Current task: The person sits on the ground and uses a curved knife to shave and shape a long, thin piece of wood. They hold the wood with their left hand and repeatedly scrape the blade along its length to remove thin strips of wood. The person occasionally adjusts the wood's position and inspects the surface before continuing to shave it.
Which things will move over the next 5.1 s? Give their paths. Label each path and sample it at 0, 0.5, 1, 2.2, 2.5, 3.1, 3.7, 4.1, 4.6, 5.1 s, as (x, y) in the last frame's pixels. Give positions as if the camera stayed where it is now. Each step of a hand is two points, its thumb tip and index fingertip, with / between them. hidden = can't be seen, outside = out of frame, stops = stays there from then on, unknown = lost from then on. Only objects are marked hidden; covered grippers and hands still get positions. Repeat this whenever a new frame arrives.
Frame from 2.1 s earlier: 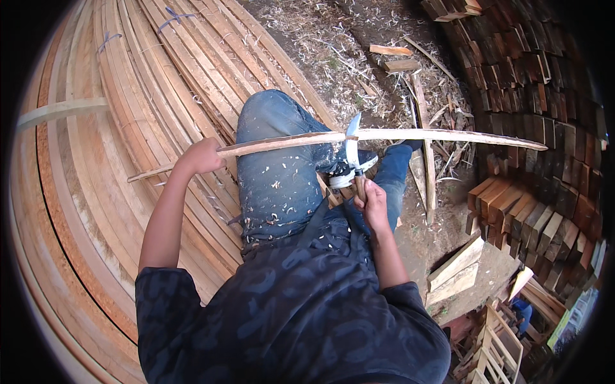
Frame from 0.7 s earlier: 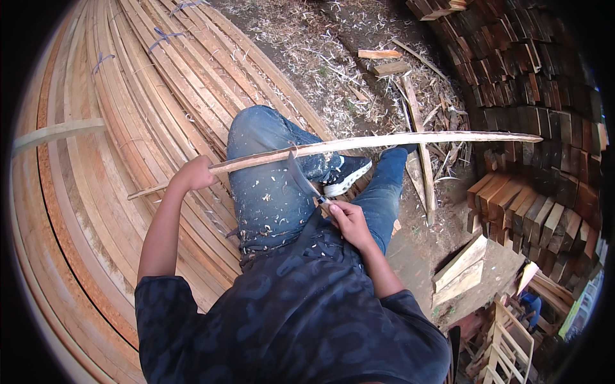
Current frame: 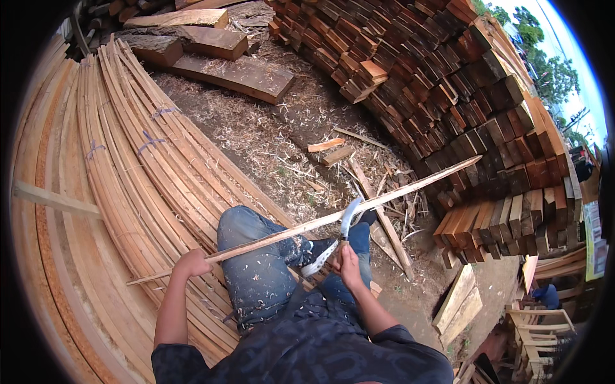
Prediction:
curved knife with wooden handle: (345, 230) (337, 228) (313, 243) (358, 215) (348, 223) (336, 227) (308, 245) (322, 233) (303, 242) (337, 224)
right hand: (332, 258)/(325, 264) (343, 247)/(337, 252) (323, 260)/(320, 265) (352, 232)/(344, 241) (337, 243)/(333, 251) (333, 249)/(329, 253) (327, 252)/(324, 262) (330, 250)/(324, 256) (318, 256)/(314, 265) (335, 248)/(330, 254)

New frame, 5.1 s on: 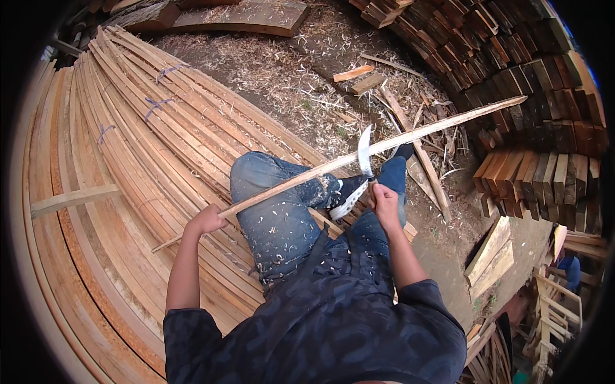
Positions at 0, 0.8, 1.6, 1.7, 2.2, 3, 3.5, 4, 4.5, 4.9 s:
long thin wooden stick: (334, 164) (331, 164) (340, 157) (340, 156) (340, 154) (341, 154) (341, 154) (340, 156) (341, 155) (346, 154)
curved knife with wooden handle: (365, 164) (400, 163) (327, 192) (317, 203) (378, 153) (386, 152) (387, 157) (353, 173) (386, 161) (332, 185)
right hand: (363, 193)/(358, 199) (393, 181)/(381, 185) (347, 205)/(345, 202) (341, 214)/(343, 211) (379, 182)/(374, 180) (384, 179)/(377, 178) (375, 186)/(371, 185) (364, 197)/(360, 194) (372, 192)/(368, 187) (353, 211)/(353, 202)

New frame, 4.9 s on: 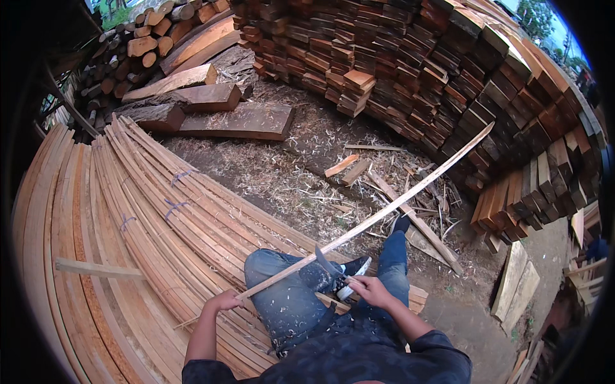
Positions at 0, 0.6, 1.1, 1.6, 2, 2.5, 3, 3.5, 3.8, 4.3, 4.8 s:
long thin wooden stick: (340, 240) (343, 240) (340, 241) (338, 243) (332, 248) (331, 247) (329, 249) (342, 241) stops
curved knife with wooden handle: (330, 269) (338, 264) (361, 236) (329, 270) (347, 256) (329, 266) (335, 260) (348, 245) (318, 275) (359, 244) (322, 267)
right hand: (351, 286)/(351, 279) (365, 277)/(362, 273) (369, 261)/(366, 259) (350, 289)/(348, 283) (370, 276)/(367, 271) (349, 280)/(349, 274) (351, 278)/(349, 274) (348, 275)/(345, 273) (342, 284)/(340, 284) (362, 269)/(355, 270) (347, 281)/(346, 274)

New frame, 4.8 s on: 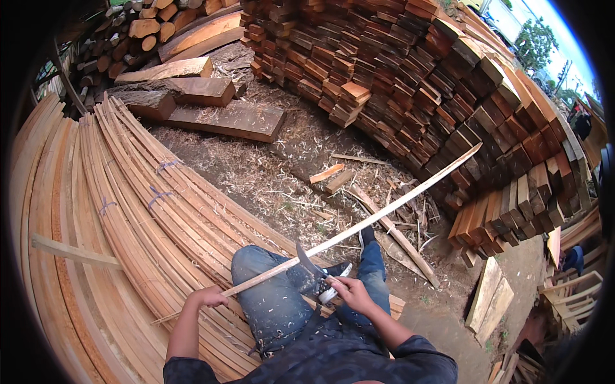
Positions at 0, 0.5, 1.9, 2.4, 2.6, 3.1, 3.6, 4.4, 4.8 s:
long thin wooden stick: (327, 244) (328, 245) (329, 243) (311, 254) (309, 256) stops
curved knife with wooden handle: (311, 268) (312, 268) (307, 271) (310, 272) (337, 256) (335, 255) (329, 259) (324, 262) (355, 253)
right hand: (336, 283)/(334, 277) (333, 283)/(331, 278) (328, 289)/(327, 285) (335, 283)/(330, 281) (336, 282)/(331, 278) (336, 279)/(331, 277) (325, 289)/(322, 286) (339, 282)/(335, 281) (349, 276)/(345, 276)

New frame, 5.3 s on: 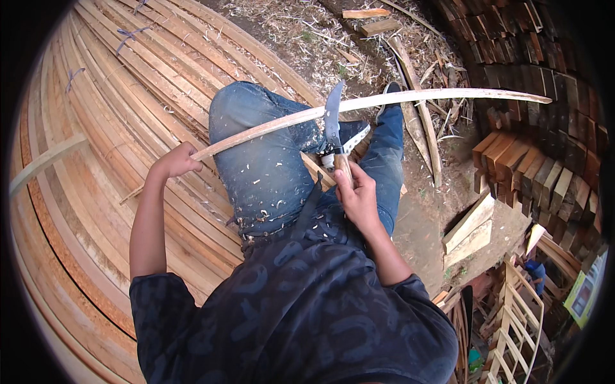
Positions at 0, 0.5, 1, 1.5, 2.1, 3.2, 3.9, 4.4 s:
curved knife with wooden handle: (333, 134) (377, 124) (333, 136) (388, 122) (372, 117) (382, 118) (366, 120) (393, 118)
right hand: (346, 167)/(347, 159) (375, 158)/(371, 148) (342, 168)/(340, 158) (367, 155)/(362, 145) (365, 150)/(357, 144) (394, 149)/(387, 142) (369, 157)/(365, 149) (364, 157)/(360, 148)

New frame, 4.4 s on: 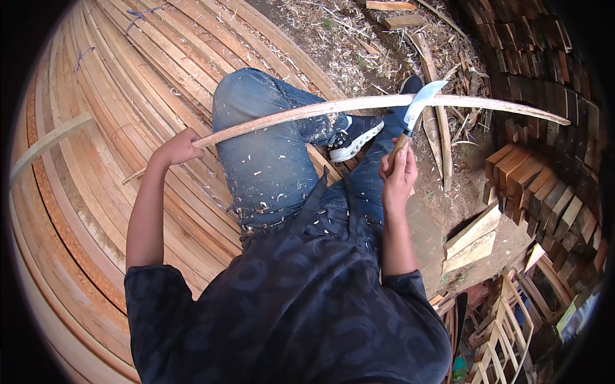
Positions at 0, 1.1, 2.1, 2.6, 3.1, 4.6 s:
long thin wooden stick: (324, 108) (324, 108) (363, 94) (362, 91) (368, 93) (333, 108)
curved knife with wooden handle: (408, 122) (390, 120) (350, 115) (334, 124) (388, 131) (385, 115)
left hand: (201, 151)/(195, 148) (204, 157)/(198, 154) (209, 151)/(207, 145) (210, 148)/(208, 144) (209, 149)/(205, 146) (208, 156)/(201, 153)
right hand: (373, 160)/(370, 149) (376, 158)/(372, 150) (365, 154)/(357, 146) (350, 160)/(343, 156) (374, 161)/(367, 162) (382, 149)/(373, 141)

